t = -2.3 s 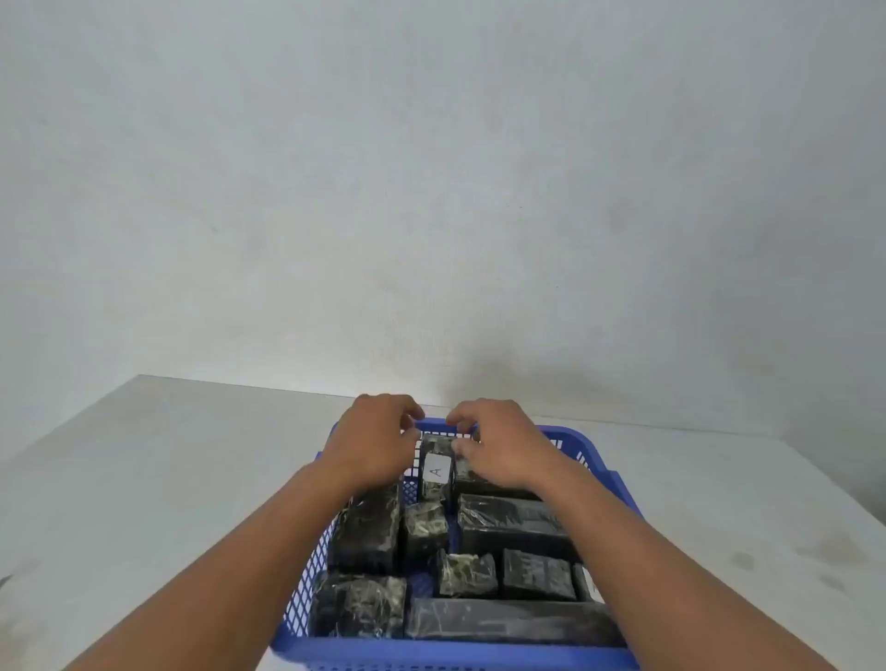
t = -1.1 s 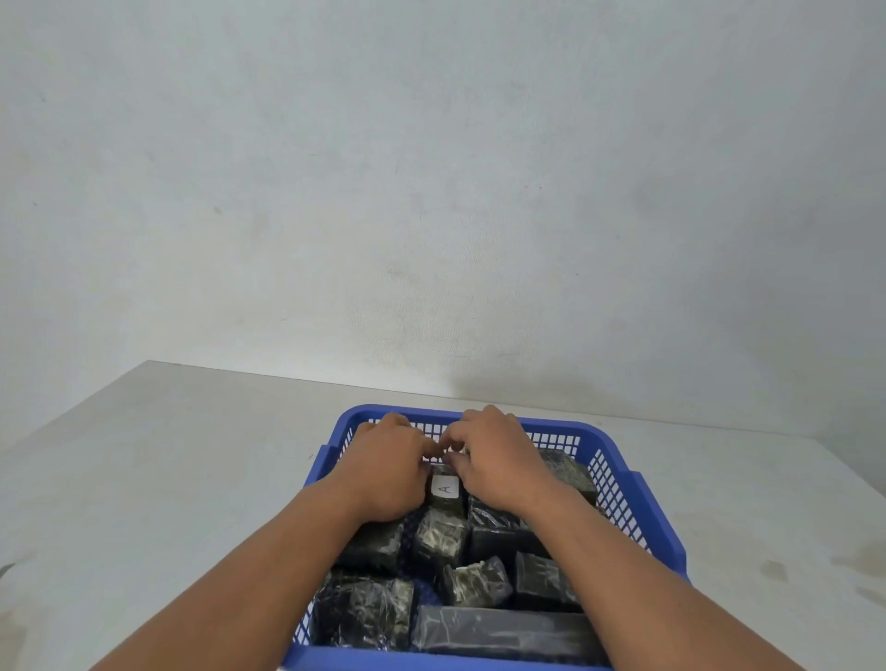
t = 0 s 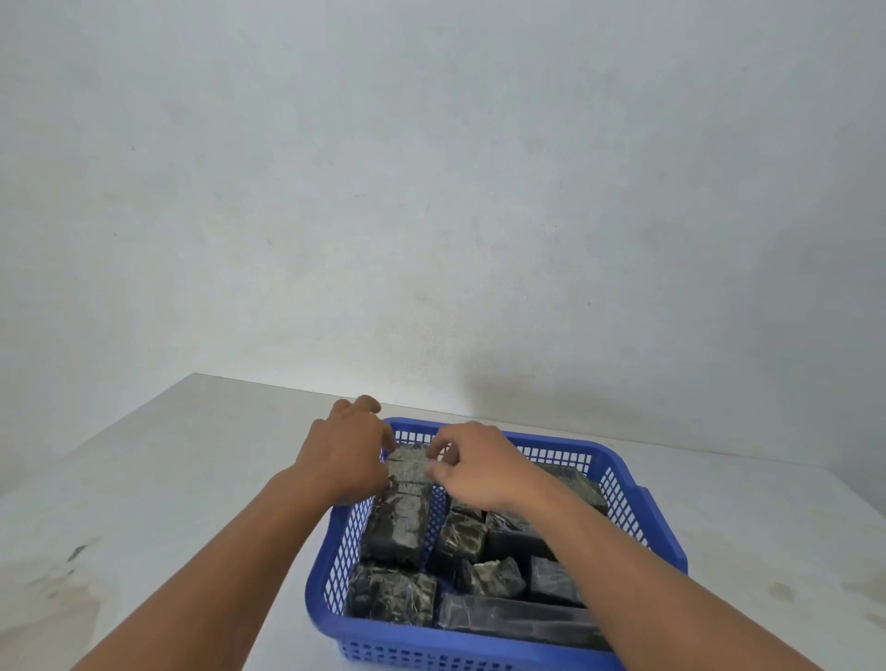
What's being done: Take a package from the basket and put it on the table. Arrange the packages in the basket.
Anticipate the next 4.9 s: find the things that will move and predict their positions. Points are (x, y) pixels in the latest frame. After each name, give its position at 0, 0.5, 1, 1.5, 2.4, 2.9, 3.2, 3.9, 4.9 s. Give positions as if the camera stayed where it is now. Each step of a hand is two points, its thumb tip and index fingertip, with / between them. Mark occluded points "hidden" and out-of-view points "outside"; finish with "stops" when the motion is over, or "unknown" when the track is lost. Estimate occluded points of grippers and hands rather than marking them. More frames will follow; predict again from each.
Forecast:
large dark wrapped package: (401, 505) (396, 539) (416, 436) (334, 408) (279, 521) (270, 506) stops
small cube-shaped wrapped package: (460, 540) (460, 540) (460, 540) (460, 540) (447, 546) (456, 489) (453, 499) (463, 540) (461, 547)
medium dark wrapped package: (392, 596) (392, 596) (392, 596) (392, 596) (392, 596) (392, 596) (392, 596) (392, 596) (414, 575)
left hand: (389, 467)/(394, 445) (370, 465)/(393, 465) (410, 402)/(400, 363) (336, 382)/(321, 342) (280, 481)/(267, 470) (442, 460)/(446, 444) (431, 504)/(447, 465) (451, 539)/(446, 517) (402, 580)/(402, 550)
right hand: (422, 461)/(422, 453) (374, 508)/(408, 489) (428, 437)/(447, 423) (437, 451)/(434, 448) (439, 566)/(436, 517) (441, 509)/(448, 464) (469, 513)/(467, 454) (497, 534)/(491, 519) (448, 511)/(440, 517)

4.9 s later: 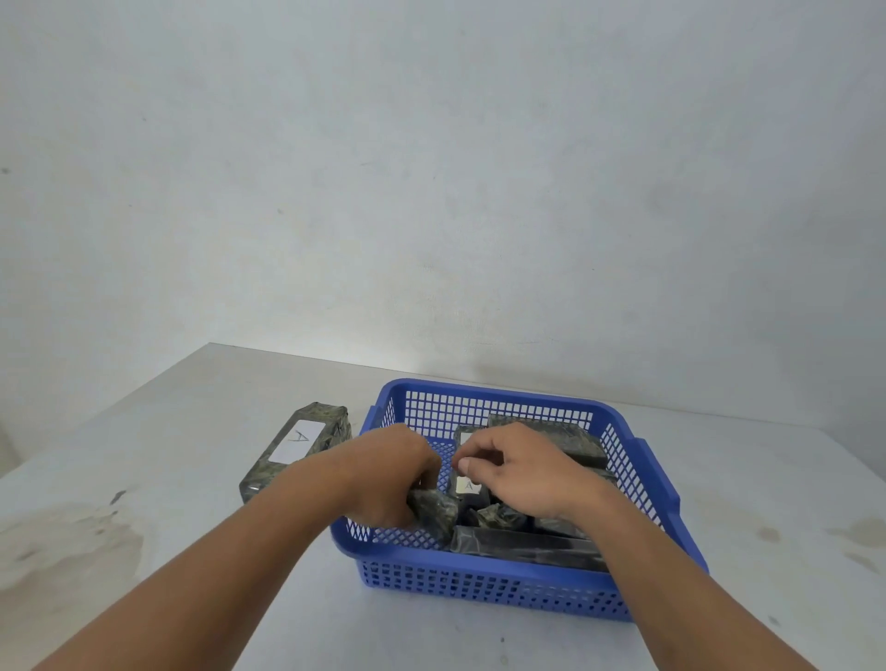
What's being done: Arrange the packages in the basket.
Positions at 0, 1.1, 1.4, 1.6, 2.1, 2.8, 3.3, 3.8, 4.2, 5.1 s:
medium dark wrapped package: (428, 512) (413, 504) (410, 531) stops
small crinkled wrapped package: (498, 517) (498, 517) (498, 517) (498, 517) (498, 517) (495, 515) (507, 469) (528, 440) (527, 445) (521, 439)
left hand: (416, 518)/(416, 491) (396, 395)/(404, 380) (390, 407)/(399, 383) (391, 409)/(400, 385) (406, 417)/(417, 393) (476, 494)/(473, 481) (476, 492)/(468, 473) (513, 440)/(524, 417) (520, 407)/(525, 436) (507, 437)/(519, 415)
right hand: (458, 456)/(451, 462) (418, 490)/(418, 466) (418, 512)/(405, 500) (417, 521)/(403, 510) (516, 470)/(490, 464) (514, 503)/(496, 497) (528, 457)/(518, 454) (546, 405)/(532, 415) (529, 447)/(528, 392) (536, 431)/(524, 408)

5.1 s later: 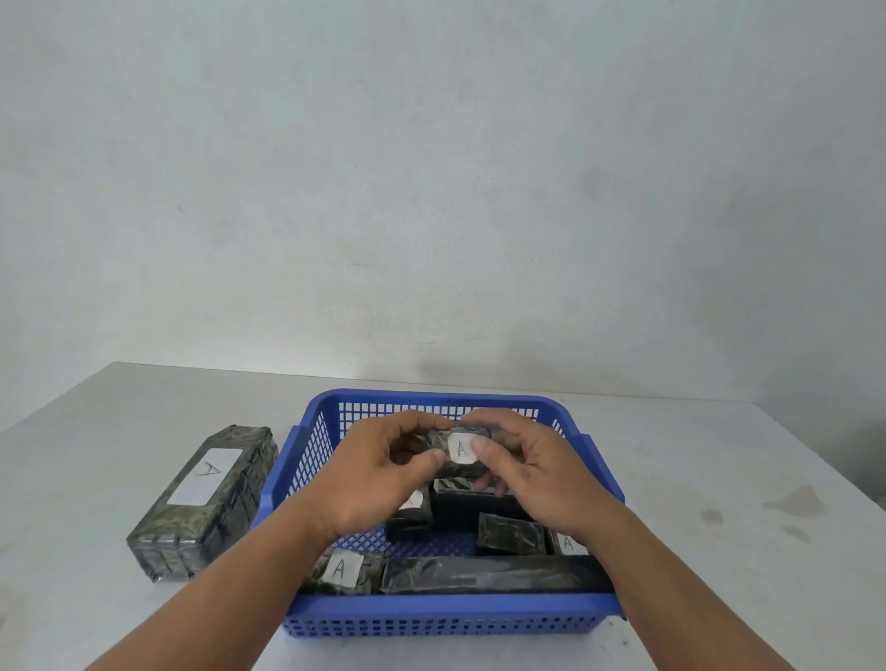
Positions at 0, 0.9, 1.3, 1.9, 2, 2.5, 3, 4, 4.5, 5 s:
small crinkled wrapped package: (458, 450) (441, 527) (453, 524) stops
brick-shaped olive wrapped package: (478, 445) (478, 445) (478, 445) (478, 445) (478, 445) (478, 445) (489, 429) (504, 378) (499, 369) (498, 376)
left hand: (442, 450)/(455, 424) (408, 497)/(414, 489) (398, 496)/(408, 494) (421, 500)/(411, 495) (424, 494)/(414, 497) (434, 446)/(439, 436) (425, 442)/(445, 424) (445, 368)/(424, 404) (451, 376)/(425, 339) (466, 393)/(437, 350)
right hand: (474, 440)/(460, 416) (450, 534)/(449, 504) (460, 525)/(467, 508) (453, 527)/(462, 492) (477, 480)/(474, 460) (542, 438)/(520, 429) (530, 454)/(515, 417) (519, 398)/(531, 355) (515, 404)/(533, 345) (511, 420)/(507, 369)

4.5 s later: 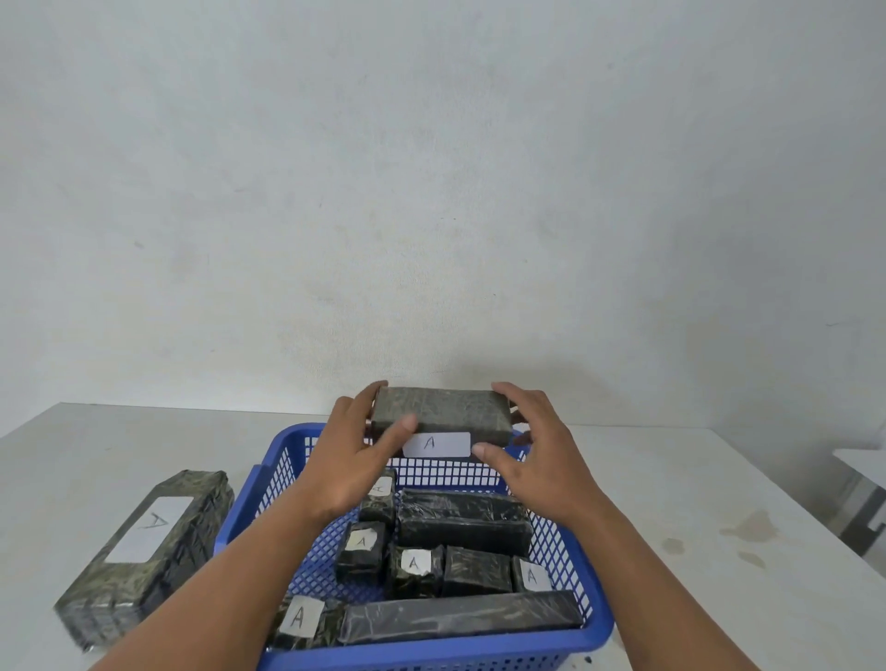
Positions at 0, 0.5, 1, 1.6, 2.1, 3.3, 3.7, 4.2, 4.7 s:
brick-shaped olive wrapped package: (442, 419) (439, 428) (441, 471) (441, 475) (451, 490) stops
brick-shaped black wrapped package: (462, 520) (462, 520) (462, 520) (462, 520) (449, 514) (450, 436) (447, 447) (455, 498) (455, 516)
left hand: (411, 416)/(387, 377) (425, 433)/(398, 388) (408, 477)/(413, 443) (405, 472)/(401, 468) (403, 469)/(400, 468) (407, 436)/(401, 392) (405, 437)/(405, 408) (380, 439)/(381, 464) (410, 497)/(398, 464)
right hand: (476, 441)/(493, 381) (472, 458)/(468, 406) (485, 476)/(483, 460) (486, 471)/(485, 469) (488, 521)/(483, 509) (503, 426)/(491, 396) (466, 466)/(479, 402) (478, 514)/(474, 478) (487, 536)/(486, 488)

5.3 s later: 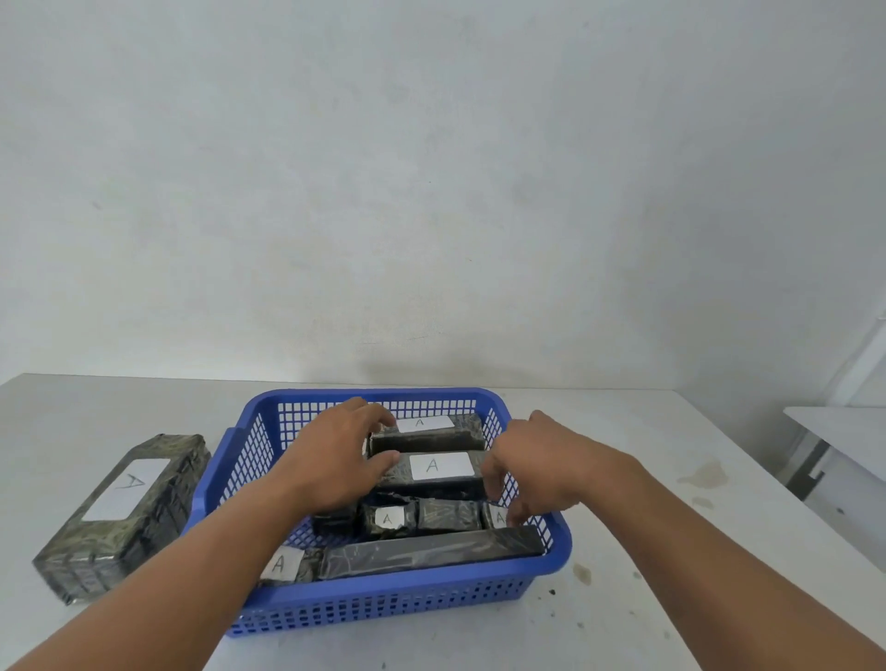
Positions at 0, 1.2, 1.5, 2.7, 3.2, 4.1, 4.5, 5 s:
small rectangular wrapped package: (448, 515) (450, 512) (451, 500) (438, 425) (440, 423) (442, 494) (439, 503) (439, 501)
left hand: (404, 447)/(398, 416) (436, 528)/(435, 500) (434, 503)/(431, 483) (417, 416)/(428, 402) (422, 432)/(434, 411) (398, 514)/(387, 482) (390, 523)/(381, 503) (390, 532)/(387, 500)
right hand: (499, 515)/(487, 486) (486, 509)/(490, 480) (472, 503)/(465, 464) (458, 442)/(445, 403) (462, 414)/(462, 407) (455, 506)/(458, 476) (455, 520)/(460, 493) (444, 514)/(450, 488)

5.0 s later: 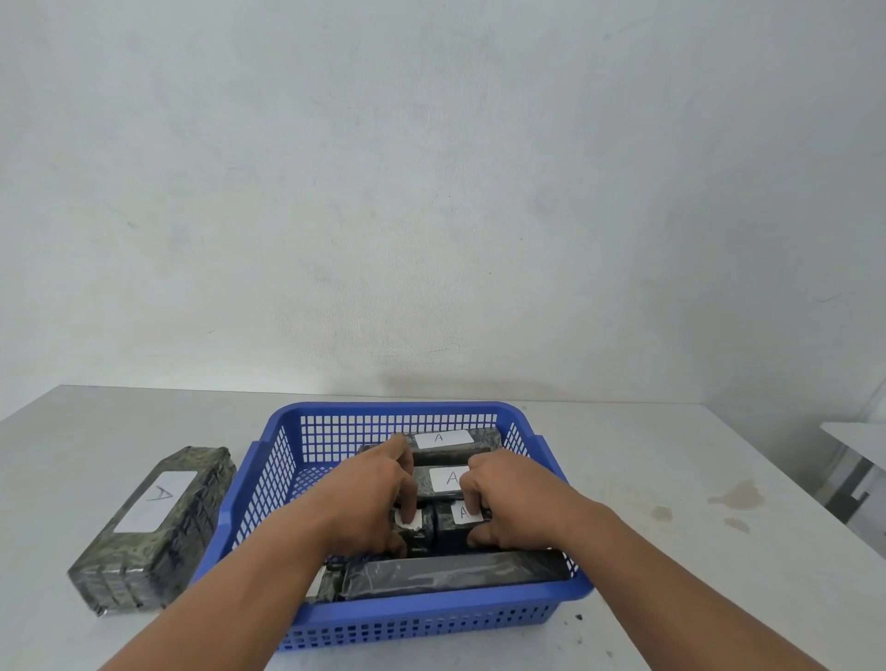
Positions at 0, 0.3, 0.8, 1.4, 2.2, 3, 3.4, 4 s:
long flat black wrapped package: (455, 573) (455, 573) (455, 573) (453, 568) (459, 546) (449, 534) (453, 559) (449, 561)
left hand: (412, 550)/(408, 517) (413, 545)/(411, 522) (417, 551)/(409, 518) (407, 487)/(401, 486) (403, 516)/(412, 487) (377, 478)/(368, 503) (390, 558)/(382, 539) (396, 582)/(372, 550)
right hand: (466, 533)/(472, 506) (466, 529)/(476, 508) (463, 533)/(475, 514) (479, 539)/(460, 532) (477, 490)/(458, 497) (482, 558)/(455, 494) (485, 567)/(462, 524) (484, 578)/(462, 533)

